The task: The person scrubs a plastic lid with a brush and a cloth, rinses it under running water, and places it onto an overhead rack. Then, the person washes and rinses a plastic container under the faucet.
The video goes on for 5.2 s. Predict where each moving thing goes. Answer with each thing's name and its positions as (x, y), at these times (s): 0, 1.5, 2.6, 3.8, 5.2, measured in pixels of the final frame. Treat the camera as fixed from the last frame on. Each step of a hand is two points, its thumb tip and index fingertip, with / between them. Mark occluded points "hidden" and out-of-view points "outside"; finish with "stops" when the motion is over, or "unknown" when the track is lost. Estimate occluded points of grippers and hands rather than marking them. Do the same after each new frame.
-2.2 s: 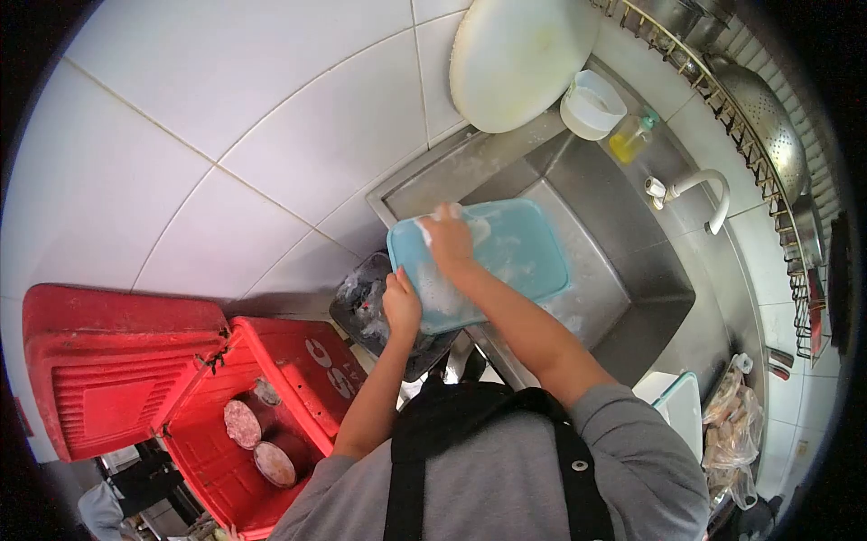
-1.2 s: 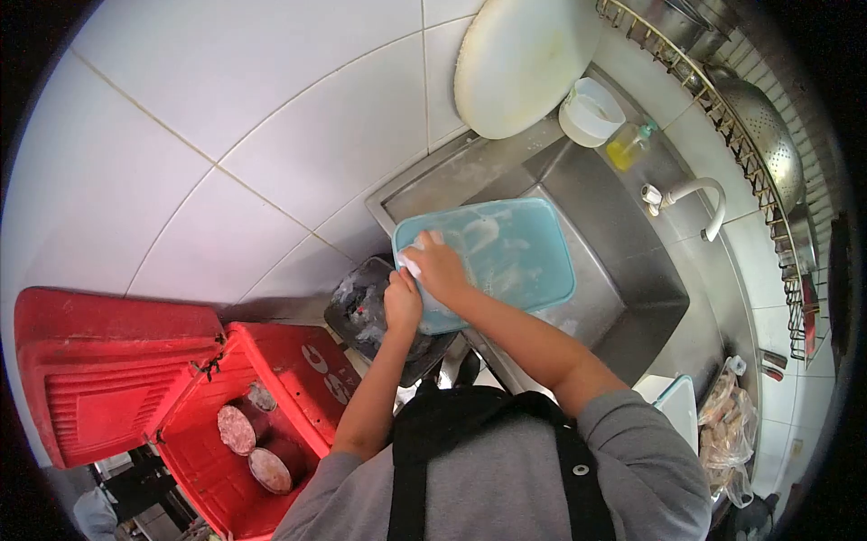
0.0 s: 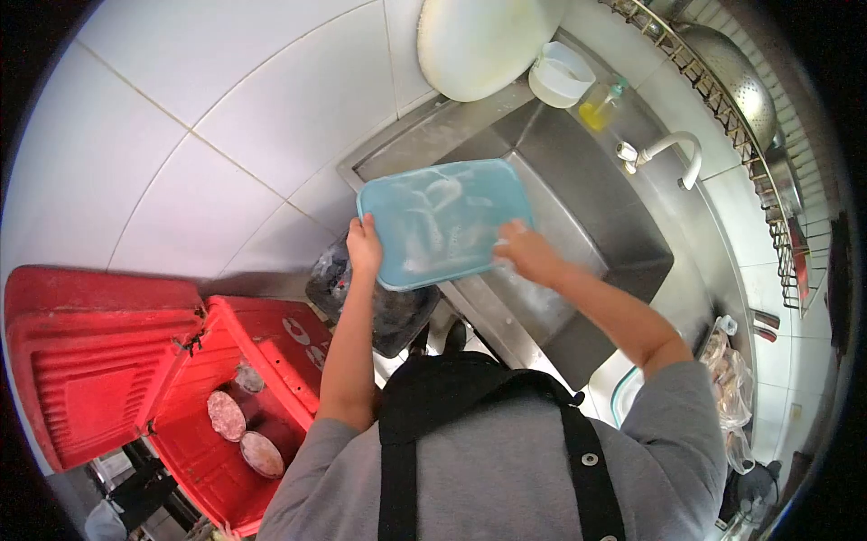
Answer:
light blue plastic lid: (446, 222) (461, 248) (467, 242) (448, 218) (419, 169)
small white soapy cloth: (501, 246) (506, 296) (511, 231) (483, 166) (375, 201)
left hand: (368, 213)/(367, 225) (380, 211)/(377, 225) (385, 228)/(386, 239) (364, 219)/(369, 231) (336, 186)/(348, 193)
right hand: (504, 262)/(496, 255) (511, 307)/(500, 307) (506, 231)/(507, 224) (482, 171)/(483, 160) (376, 218)/(367, 214)

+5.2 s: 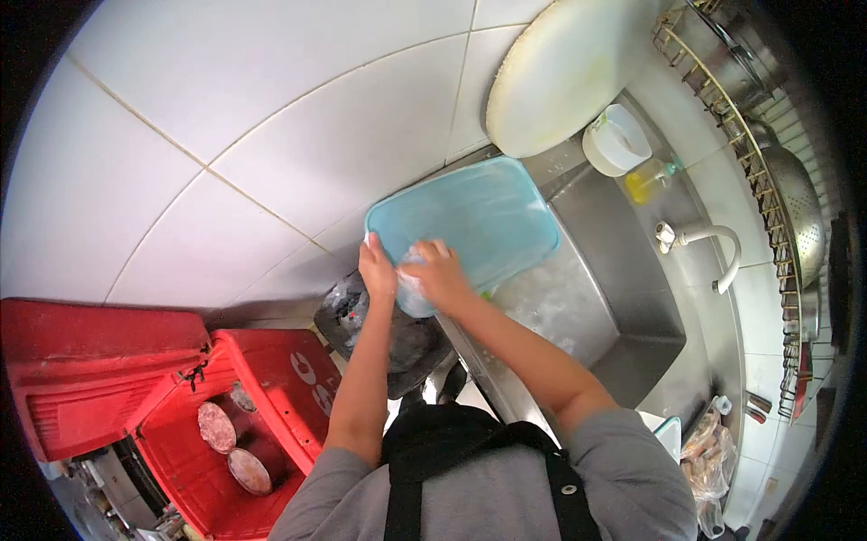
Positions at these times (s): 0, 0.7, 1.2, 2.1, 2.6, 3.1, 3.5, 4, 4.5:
light blue plastic lid: (462, 230) (460, 227) (462, 224) (460, 226) (463, 225) (463, 225) (464, 225) (467, 225) (459, 250)
small white soapy cloth: (412, 262) (495, 203) (516, 183) (537, 196) (503, 210) (523, 186) (515, 186) (441, 205) (451, 202)
left hand: (369, 235)/(380, 241) (386, 227)/(384, 242) (385, 227)/(386, 242) (384, 227)/(384, 239) (383, 229)/(383, 242) (385, 226)/(384, 240) (383, 228)/(384, 241) (382, 230)/(383, 245) (373, 252)/(372, 269)
right hand: (410, 282)/(400, 275) (487, 205)/(488, 198) (508, 184)/(506, 181) (528, 200)/(527, 195) (510, 208)/(508, 201) (515, 191)/(516, 183) (505, 188)/(505, 180) (439, 217)/(432, 199) (454, 209)/(449, 196)

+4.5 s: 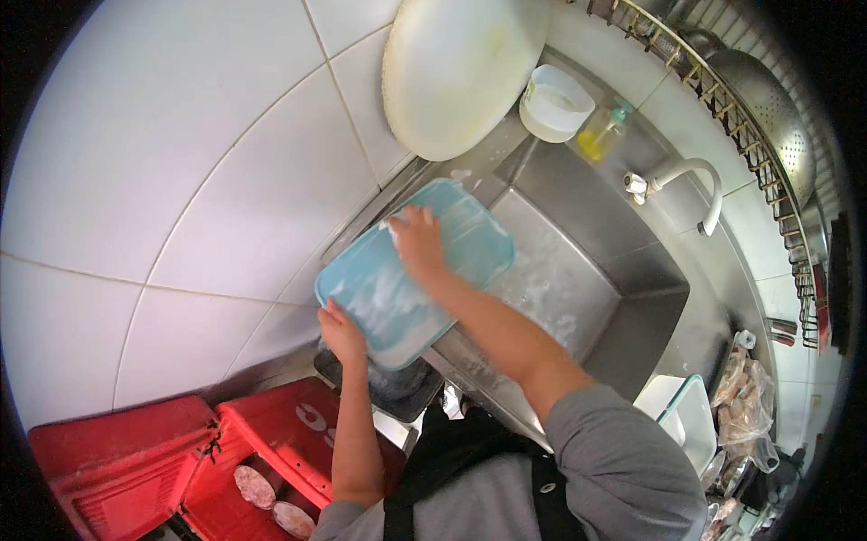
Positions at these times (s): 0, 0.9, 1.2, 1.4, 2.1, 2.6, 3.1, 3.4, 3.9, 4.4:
light blue plastic lid: (415, 272) (410, 272) (438, 295) (463, 332) (445, 336) (425, 325) (421, 324) stops
small white soapy cloth: (393, 226) (457, 196) (467, 207) (444, 239) (381, 275) (421, 232) (409, 231) (363, 320) (393, 277) (381, 277)
left hand: (330, 300)/(336, 314) (326, 310)/(335, 314) (372, 347)/(375, 349) (396, 309)/(387, 319) (380, 319)/(383, 329) (357, 332)/(367, 335) stops
right hand: (398, 232)/(389, 221) (460, 204)/(459, 181) (467, 221)/(458, 204) (447, 246)/(431, 235) (392, 281)/(381, 267) (422, 230)/(426, 225) (405, 233)/(408, 230) (369, 324)/(356, 320) (392, 287)/(388, 277) (383, 281)/(377, 275)

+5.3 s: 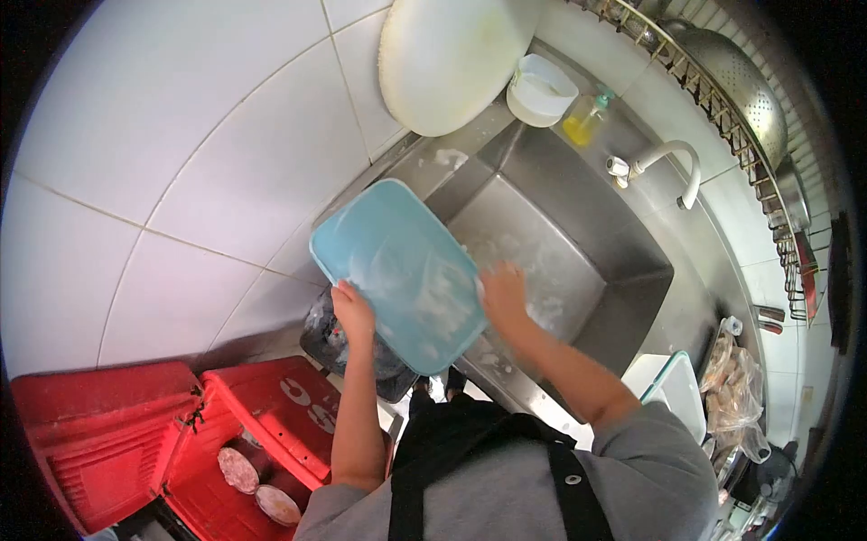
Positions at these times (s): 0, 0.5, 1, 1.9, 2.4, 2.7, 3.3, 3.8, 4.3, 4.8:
light blue plastic lid: (401, 275) (406, 275) (407, 254) (409, 253) (406, 253) (406, 252) (411, 256) (508, 274) (555, 246) (590, 258)
small white soapy cloth: (481, 287) (464, 296) (393, 271) (446, 321) (495, 283) (477, 269) (485, 129) hidden hidden hidden
white faucet handle: (618, 166) (618, 166) (618, 166) (618, 166) hidden hidden hidden (625, 167) (642, 179) (642, 179)
left hand: (341, 280)/(349, 290) (345, 274)/(354, 286) (343, 261)/(351, 272) (341, 261)/(348, 268) (341, 260)/(347, 270) (342, 258)/(348, 270) (342, 263)/(349, 273) (465, 271)/(452, 265) (521, 234)/(514, 229) (573, 214)/(571, 218)
right hand: (484, 286)/(480, 271) (470, 300)/(458, 299) (396, 276)/(389, 272) (450, 323)/(442, 320) (490, 296)/(484, 290) (464, 288)/(462, 284) (479, 131)/(486, 122) (593, 170)/(596, 164) (626, 147)/(626, 143) (637, 215)/(634, 208)

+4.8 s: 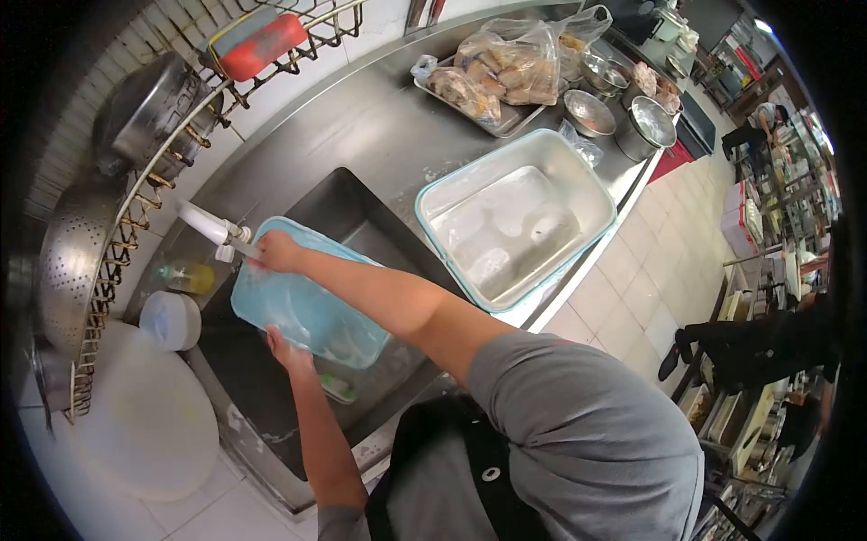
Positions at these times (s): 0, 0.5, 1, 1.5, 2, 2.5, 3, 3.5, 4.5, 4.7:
light blue plastic lid: (313, 293) (322, 305) (324, 284) (314, 300) (313, 299) (324, 300) (280, 295) (292, 310) (303, 336) (293, 332)
left hand: (266, 324)/(274, 314) (263, 292)/(243, 298) (349, 322)/(328, 295) (287, 346)/(298, 328) (292, 346)/(298, 338) (286, 325)/(272, 328) (346, 271)/(325, 242) (245, 280)/(213, 278) (284, 383)/(289, 373) (266, 395)/(277, 374)
right hand: (260, 256)/(254, 258) (339, 273)/(338, 257) (354, 250)/(350, 239) (336, 261)/(336, 229) (266, 290)/(242, 275) (360, 272)/(361, 257) (349, 269)/(340, 255) (345, 274)/(335, 262) (274, 258)/(272, 265) (237, 241)/(231, 249)

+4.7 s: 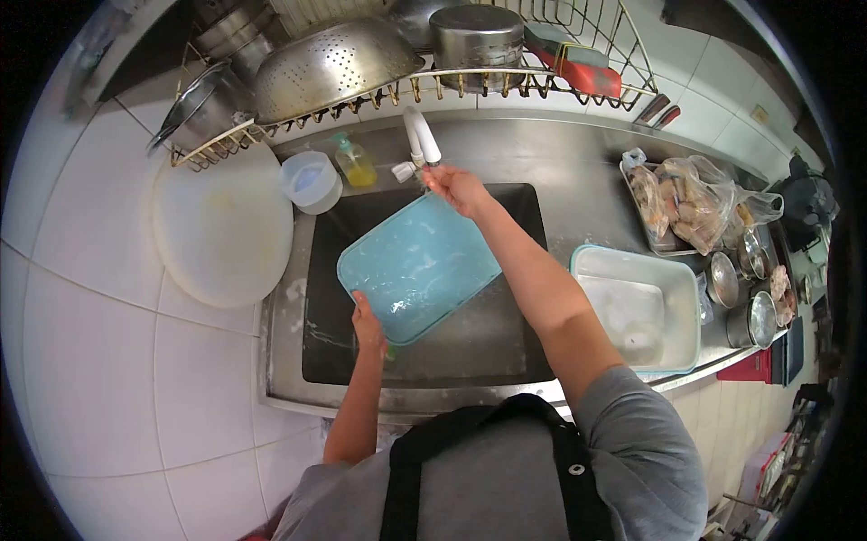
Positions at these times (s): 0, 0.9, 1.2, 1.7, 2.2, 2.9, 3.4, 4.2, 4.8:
light blue plastic lid: (420, 266) (447, 250) (439, 264) (450, 222) (426, 215) (461, 239) (433, 243) (431, 218) (408, 229)
left hand: (355, 292)/(372, 287) (379, 269)/(364, 275) (488, 201)/(463, 179) (367, 248)/(348, 240) (350, 262)/(370, 249) (374, 268)/(394, 262) (359, 245)/(339, 248) (381, 214)/(368, 187) (487, 268)/(498, 240)
right hand: (436, 171)/(426, 173) (507, 217)/(500, 210) (512, 229)/(505, 223) (538, 195)/(526, 192) (401, 249)/(396, 218) (415, 233)/(408, 205) (505, 213)/(497, 212) (520, 201)/(506, 198) (505, 223)/(494, 218)

